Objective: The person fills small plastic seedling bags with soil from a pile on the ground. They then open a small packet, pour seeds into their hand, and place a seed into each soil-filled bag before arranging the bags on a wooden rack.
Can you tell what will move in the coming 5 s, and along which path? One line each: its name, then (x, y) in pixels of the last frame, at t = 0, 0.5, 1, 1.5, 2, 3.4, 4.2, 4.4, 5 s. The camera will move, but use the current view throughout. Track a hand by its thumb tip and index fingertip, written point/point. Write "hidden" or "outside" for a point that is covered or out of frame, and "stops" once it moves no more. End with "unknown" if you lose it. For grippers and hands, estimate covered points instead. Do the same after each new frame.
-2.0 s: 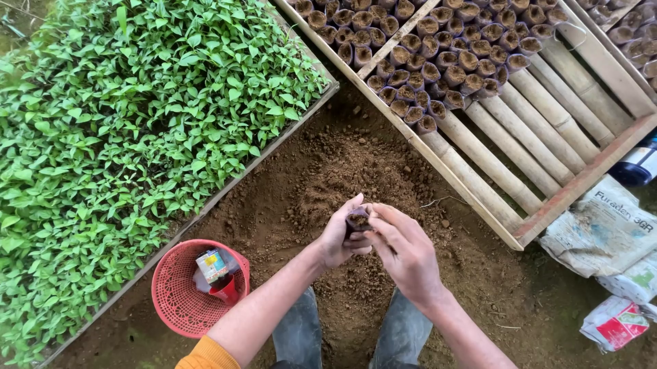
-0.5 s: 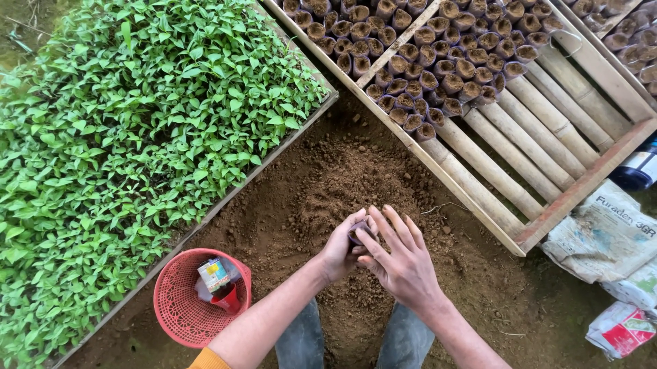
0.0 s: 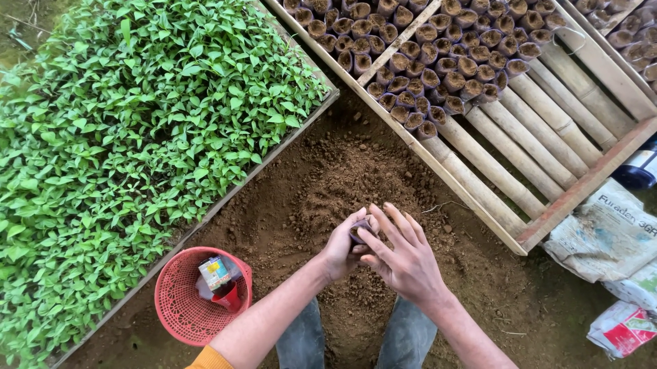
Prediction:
soil-filled purple seedling bag: (360, 231) (359, 229) (337, 217) (350, 225) (359, 229) (363, 232) (369, 237) (371, 242) (479, 123)
left hand: (367, 210)/(373, 233) (362, 207)/(367, 228) (335, 191)/(349, 214) (347, 199)/(362, 223) (359, 205)/(376, 228) (348, 204)/(378, 231) (346, 201)/(401, 228) (349, 203)/(403, 230) (337, 223)/(365, 227)
right hand: (363, 261)/(359, 229) (360, 260)/(353, 228) (377, 246)/(360, 235) (370, 237)/(371, 234) (362, 255)/(359, 231) (359, 246)/(368, 207) (361, 245)/(364, 231) (369, 240)/(369, 228) (469, 123)/(473, 114)

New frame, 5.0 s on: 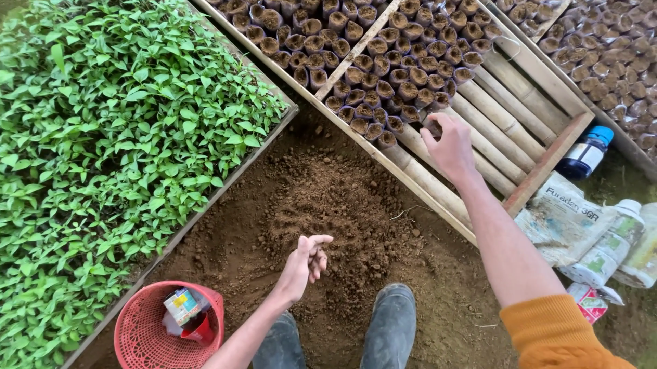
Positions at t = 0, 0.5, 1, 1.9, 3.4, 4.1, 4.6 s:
left hand: (304, 239)/(334, 239) (294, 240)/(328, 244) (293, 238)/(328, 244) (290, 236)/(324, 239) (322, 252)/(322, 242) (309, 262)/(289, 228) (302, 253)/(301, 232)
right hand: (424, 129)/(426, 120) (418, 128)/(423, 113) (416, 127)/(424, 112) (419, 131)/(424, 121) (348, 275)/(345, 267) (441, 156)/(441, 149) (320, 264)/(312, 246)

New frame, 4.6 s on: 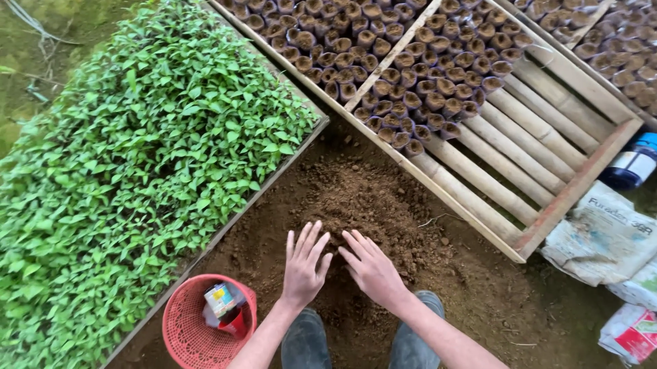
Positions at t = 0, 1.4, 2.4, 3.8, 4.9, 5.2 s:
flat translucent purple seedling bag: hidden hidden hidden (273, 276) (377, 251) (376, 256)
left hand: (331, 254)/(329, 234) (244, 298)/(238, 292) (237, 307)/(224, 284) (232, 304)/(226, 290) (276, 283)/(278, 271) (372, 257)/(373, 246)
right hand: (348, 266)/(340, 248) (358, 269)/(347, 253) (340, 279)/(332, 267) (279, 280)/(277, 281) (384, 255)/(382, 254) (379, 257)/(378, 256)

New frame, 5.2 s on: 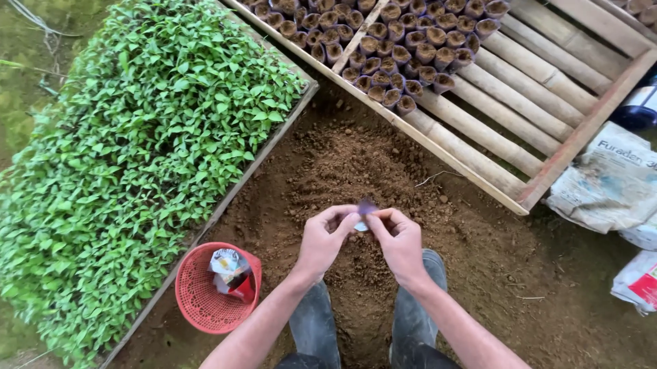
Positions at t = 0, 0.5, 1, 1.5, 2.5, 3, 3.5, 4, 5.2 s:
flat translucent purple seedling bag: (363, 214) (357, 209) (357, 220) (362, 219) (360, 221) (357, 216) (356, 213) (359, 213) (349, 213)
left hand: (357, 214)/(359, 205) (355, 205)/(358, 216) (356, 214)/(360, 213) (352, 202)/(363, 215) (358, 216)/(338, 175) (350, 208)/(326, 171) (349, 211)/(325, 180) (359, 227)/(336, 183) (351, 223)/(306, 179)

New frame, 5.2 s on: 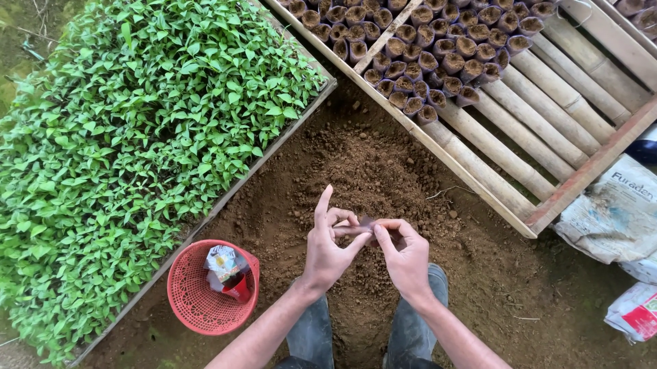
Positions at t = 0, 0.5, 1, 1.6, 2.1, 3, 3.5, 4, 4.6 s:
flat translucent purple seedling bag: (366, 224) (365, 227) (363, 228) (362, 241) (343, 226) (364, 210) stops
left hand: (367, 236)/(326, 186) (365, 237)/(323, 187) (359, 228)/(332, 194) (359, 228)/(345, 196) (372, 266)/(373, 235) (390, 256)/(369, 236) (386, 252)/(375, 229) (386, 253)/(364, 235) (386, 256)/(364, 239)
right hand: (377, 226)/(374, 227) (377, 227)/(374, 227) (371, 232)/(375, 213) (357, 249)/(353, 226) (381, 222)/(371, 208) (409, 204)/(402, 200) (377, 221)/(366, 215) (402, 202)/(400, 202) (395, 216)/(390, 212)

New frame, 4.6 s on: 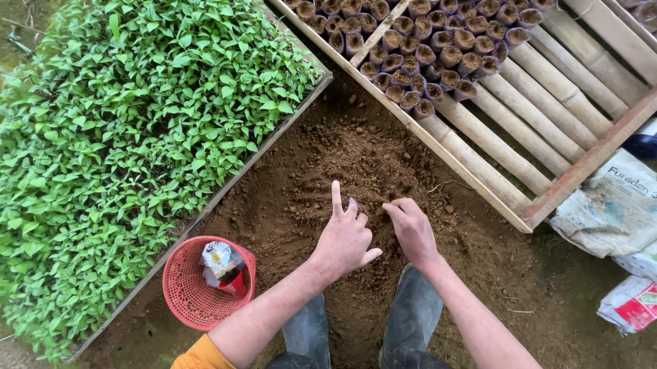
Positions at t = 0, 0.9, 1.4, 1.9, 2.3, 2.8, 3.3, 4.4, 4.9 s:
left hand: (380, 253)/(358, 235) (374, 250)/(355, 233) (371, 252)/(353, 233) (374, 252)/(353, 235) (362, 242)/(348, 229) (365, 246)/(351, 232) (362, 248)/(346, 232) (364, 252)/(345, 235) (368, 253)/(349, 238)
right hand: (390, 212)/(385, 208) (382, 209)/(377, 205) (380, 221)/(369, 213) (386, 215)/(381, 202) (385, 232)/(376, 226) (384, 236)/(381, 216) (390, 225)/(385, 214) (391, 213)/(387, 213) (385, 217)/(388, 219)

